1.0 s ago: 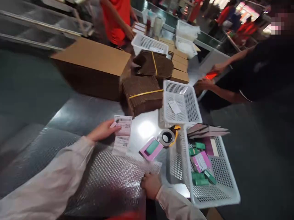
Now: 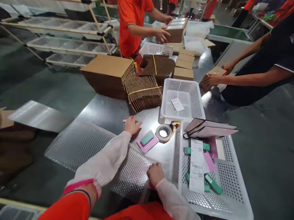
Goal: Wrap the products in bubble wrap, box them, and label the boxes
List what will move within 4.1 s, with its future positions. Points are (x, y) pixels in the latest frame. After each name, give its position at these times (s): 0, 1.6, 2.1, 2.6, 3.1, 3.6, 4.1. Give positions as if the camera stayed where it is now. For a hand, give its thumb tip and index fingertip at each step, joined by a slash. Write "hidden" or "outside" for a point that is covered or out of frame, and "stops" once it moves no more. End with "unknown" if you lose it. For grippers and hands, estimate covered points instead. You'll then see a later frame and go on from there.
bubble wrap sheet: (94, 153) (105, 151) (105, 151) (105, 151) (103, 150) (104, 152) (97, 151)
pink packet with green box: (147, 141) (147, 141) (147, 141) (147, 141) (147, 141) (147, 141) (127, 163)
small green box: (213, 183) (213, 183) (221, 193) (141, 164) (135, 161) (133, 161) (130, 165)
left hand: (142, 126)/(139, 119) (173, 157)/(174, 153) (219, 189)/(218, 192) (142, 170)/(140, 163) (137, 167)/(128, 157) (135, 165)/(126, 158) (123, 160)/(122, 156)

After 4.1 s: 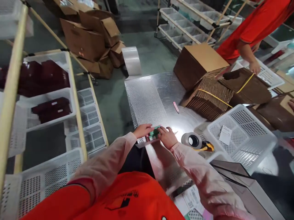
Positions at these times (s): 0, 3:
bubble wrap sheet: (146, 107) (142, 87)
pink packet with green box: (153, 133) (150, 109)
small green box: (154, 136) (147, 102)
left hand: (153, 128)/(153, 125) (147, 111)/(147, 101)
right hand: (158, 136)/(158, 137) (149, 104)/(148, 100)

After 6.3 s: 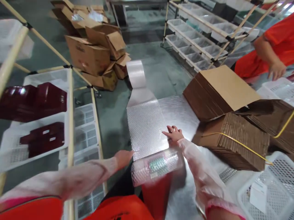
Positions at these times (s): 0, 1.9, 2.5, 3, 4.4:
pink utility knife: (135, 152) (153, 127) (152, 128) (149, 132) (149, 132)
pink packet with green box: (157, 165) hidden (166, 189) (159, 198) (158, 200)
left hand: (131, 157)/(132, 156) (153, 134)/(154, 127) (152, 135)/(152, 125) (156, 142)/(155, 131) (159, 147)/(158, 136)

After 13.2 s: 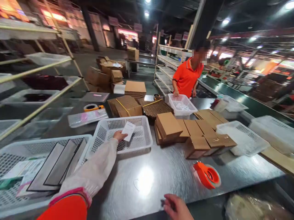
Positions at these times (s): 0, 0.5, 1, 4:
short white shipping label: (128, 131) (167, 165) (165, 171) (162, 200)
left hand: (131, 133)/(128, 134) (165, 160)/(161, 155) (142, 157)/(144, 159) (168, 198)/(167, 193)
right hand: (163, 207)/(161, 198) (173, 160)/(166, 161) (168, 166)/(168, 172) (171, 196)/(159, 171)

